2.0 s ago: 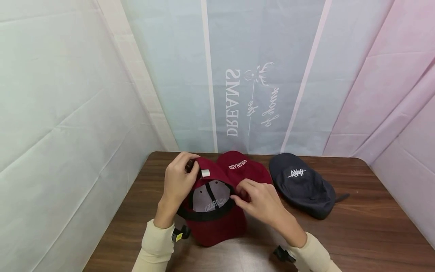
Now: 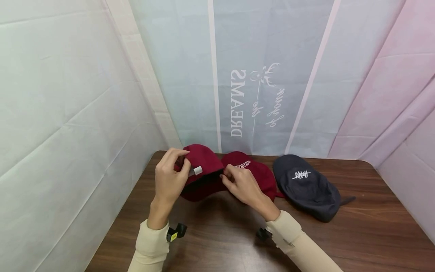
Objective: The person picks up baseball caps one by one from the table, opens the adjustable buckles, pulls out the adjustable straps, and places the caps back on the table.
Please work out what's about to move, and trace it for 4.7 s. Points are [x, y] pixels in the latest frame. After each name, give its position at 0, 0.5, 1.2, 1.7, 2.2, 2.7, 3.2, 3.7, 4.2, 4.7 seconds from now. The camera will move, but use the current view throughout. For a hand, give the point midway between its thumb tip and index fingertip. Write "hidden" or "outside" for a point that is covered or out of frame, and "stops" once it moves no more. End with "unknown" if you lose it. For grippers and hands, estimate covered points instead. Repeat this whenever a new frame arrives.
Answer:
left hand: [189, 156] [190, 158] [196, 165] [202, 169] [206, 173] [207, 175] [210, 179] [210, 186] [214, 186] [223, 186]
right hand: [227, 179] [226, 175] [226, 172] [227, 173] [228, 171] [224, 168] [224, 169] [223, 170] [223, 171] [228, 172]

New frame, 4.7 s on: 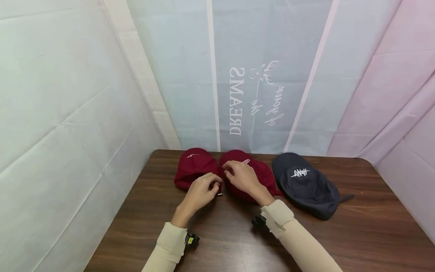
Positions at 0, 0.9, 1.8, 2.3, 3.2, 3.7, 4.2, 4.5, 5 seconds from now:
burgundy cap with Colorado lettering: [247, 175] [247, 175] [247, 175] [247, 175] [246, 178] [247, 179] [251, 183] [253, 185] [254, 187]
left hand: [222, 185] [239, 187] [251, 192] [252, 194] [247, 190] [245, 185] [245, 182] [245, 180] [244, 178]
right hand: [227, 171] [254, 178] [274, 186] [274, 189] [270, 187] [271, 183] [273, 179] [274, 177] [274, 173]

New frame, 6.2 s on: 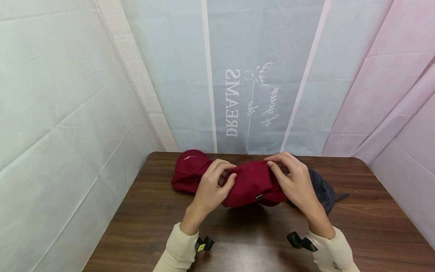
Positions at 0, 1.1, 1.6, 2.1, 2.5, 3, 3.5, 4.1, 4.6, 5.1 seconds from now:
burgundy cap with Colorado lettering: [254, 184] [257, 181] [251, 178] [250, 191] [253, 207] [252, 210] [253, 212] stops
left hand: [239, 173] [258, 194] [252, 187] [251, 178] [252, 180] [252, 184] [256, 185] [251, 183] [247, 183] [244, 181]
right hand: [272, 163] [275, 161] [267, 168] [260, 179] [263, 182] [262, 181] [260, 181] [257, 180] [256, 181] [255, 186]

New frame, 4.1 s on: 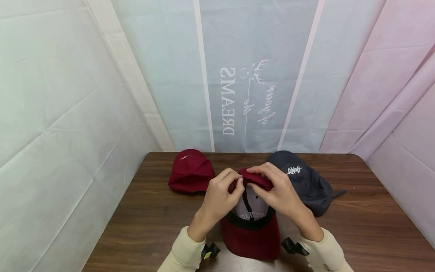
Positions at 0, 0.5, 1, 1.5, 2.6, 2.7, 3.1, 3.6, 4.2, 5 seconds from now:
burgundy cap with Colorado lettering: [249, 213] [249, 215] [248, 214] [248, 220] [245, 212] [245, 213] [245, 215] [243, 215] stops
left hand: [247, 183] [243, 183] [240, 181] [245, 183] [244, 182] [244, 183] [242, 184] [235, 183] [242, 179] [240, 179]
right hand: [253, 180] [252, 181] [251, 186] [248, 188] [251, 182] [251, 183] [251, 184] [255, 181] [249, 180] [248, 178]

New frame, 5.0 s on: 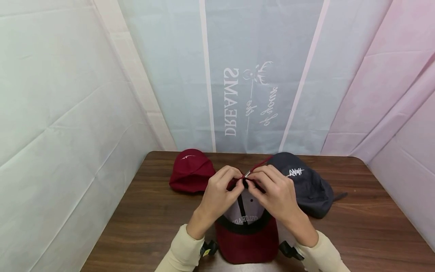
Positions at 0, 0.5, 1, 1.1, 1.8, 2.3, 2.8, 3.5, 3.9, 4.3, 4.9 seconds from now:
burgundy cap with Colorado lettering: [245, 218] [244, 221] [245, 219] [245, 219] [245, 221] [244, 221] [245, 222] [242, 228] [242, 228] [244, 225] [245, 225]
left hand: [244, 181] [241, 183] [236, 180] [237, 180] [246, 179] [242, 180] [241, 180] [237, 185] [235, 184] [227, 178] [228, 179]
right hand: [253, 180] [254, 180] [259, 176] [259, 176] [252, 177] [254, 176] [254, 177] [254, 182] [255, 181] [265, 175] [265, 176]

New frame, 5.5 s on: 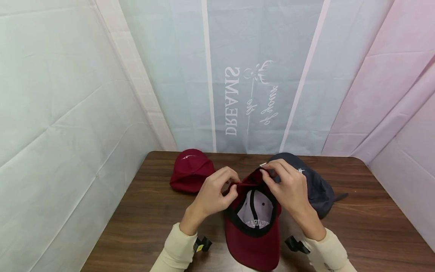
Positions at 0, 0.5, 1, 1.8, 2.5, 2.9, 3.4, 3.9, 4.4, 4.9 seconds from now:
burgundy cap with Colorado lettering: [253, 219] [252, 216] [250, 217] [236, 208] [227, 200] [231, 192] [236, 170] [238, 161] [240, 164] [240, 170]
left hand: [240, 186] [244, 180] [244, 180] [227, 166] [216, 160] [215, 159] [219, 159] [227, 164] [235, 174] [238, 183]
right hand: [267, 170] [264, 171] [257, 174] [256, 185] [256, 197] [260, 190] [267, 175] [270, 164] [270, 165] [269, 171]

